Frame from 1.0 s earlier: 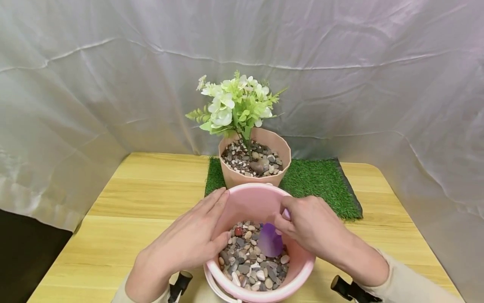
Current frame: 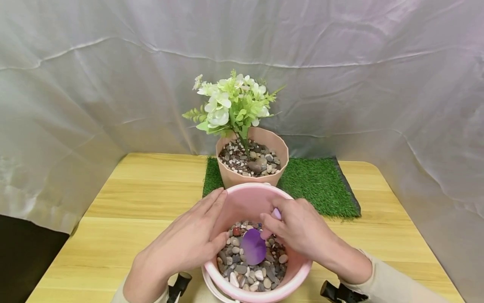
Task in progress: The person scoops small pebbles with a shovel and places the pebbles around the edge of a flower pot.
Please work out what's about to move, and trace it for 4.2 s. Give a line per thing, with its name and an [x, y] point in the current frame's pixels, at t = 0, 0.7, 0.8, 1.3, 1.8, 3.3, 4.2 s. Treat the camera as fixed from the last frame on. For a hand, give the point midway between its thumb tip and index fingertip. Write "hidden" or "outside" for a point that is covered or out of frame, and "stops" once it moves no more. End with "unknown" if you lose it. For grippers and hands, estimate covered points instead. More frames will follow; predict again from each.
small purple shovel with pink handle: [260, 240] [256, 239] [255, 239] [251, 238] [251, 244] [251, 245] [260, 243]
right hand: [264, 219] [263, 222] [262, 220] [260, 223] [260, 227] [264, 225] [278, 222]

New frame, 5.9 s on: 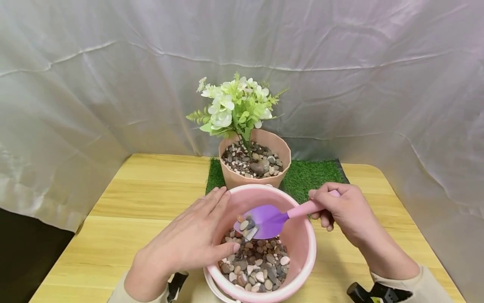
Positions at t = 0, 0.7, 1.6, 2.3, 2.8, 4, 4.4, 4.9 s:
small purple shovel with pink handle: [281, 217] [292, 207] [311, 150] [298, 146] [299, 143] [291, 143] stops
scoopful of small pebbles: [245, 227] [255, 213] [280, 150] [271, 147] [273, 143] [268, 149] [267, 150] hidden
right hand: [309, 199] [324, 190] [345, 138] [321, 139] [322, 135] [313, 135] stops

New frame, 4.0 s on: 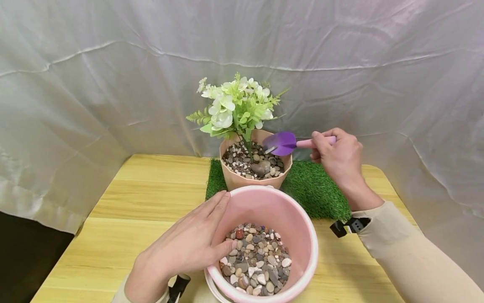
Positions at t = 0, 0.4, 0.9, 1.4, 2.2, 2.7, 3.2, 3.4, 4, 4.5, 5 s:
small purple shovel with pink handle: [293, 144] [291, 144] [291, 143] [302, 146] [284, 204] [274, 220] [269, 225] [267, 228] [266, 229] [265, 231] [259, 233]
right hand: [315, 136] [313, 136] [313, 136] [330, 139] [304, 190] [284, 210] [278, 212] [272, 217] [272, 217] [270, 217] [267, 217]

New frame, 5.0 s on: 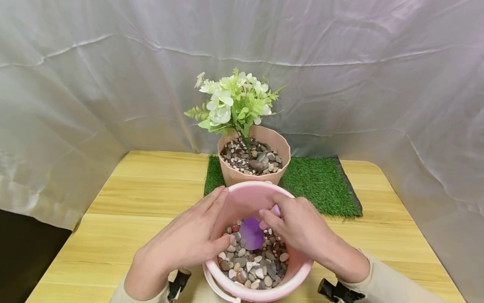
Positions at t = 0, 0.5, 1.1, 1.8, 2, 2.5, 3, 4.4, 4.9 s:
small purple shovel with pink handle: [258, 229] [252, 231] [251, 235] [251, 237] [250, 237] [254, 238] [262, 239] [303, 177] [309, 149]
scoopful of small pebbles: hidden hidden hidden hidden hidden [232, 258] [236, 262] [264, 175] [278, 149]
right hand: [266, 213] [261, 220] [261, 221] [261, 220] [261, 219] [267, 217] [282, 216] [337, 162] [339, 144]

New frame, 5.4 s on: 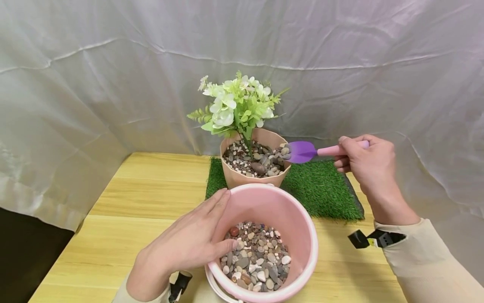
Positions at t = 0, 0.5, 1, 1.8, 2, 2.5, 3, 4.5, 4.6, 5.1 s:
small purple shovel with pink handle: [313, 152] [313, 150] [302, 139] [303, 142] [304, 146] [299, 174] [276, 215] [258, 229] [256, 230] [253, 234]
scoopful of small pebbles: [284, 151] [284, 148] [276, 142] hidden hidden hidden hidden hidden hidden hidden
right hand: [336, 143] [336, 144] [323, 128] [327, 133] [332, 137] [333, 158] [293, 198] [264, 212] [263, 214] [262, 219]

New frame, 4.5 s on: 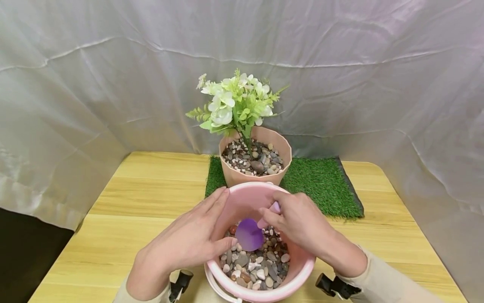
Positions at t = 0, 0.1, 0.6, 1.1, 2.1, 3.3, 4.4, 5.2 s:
small purple shovel with pink handle: [257, 228] [255, 229] [252, 233] [251, 238] [251, 238] [253, 242] [254, 241] [259, 239]
right hand: [263, 211] [263, 213] [262, 218] [261, 222] [261, 222] [262, 222] [265, 224] [273, 217]

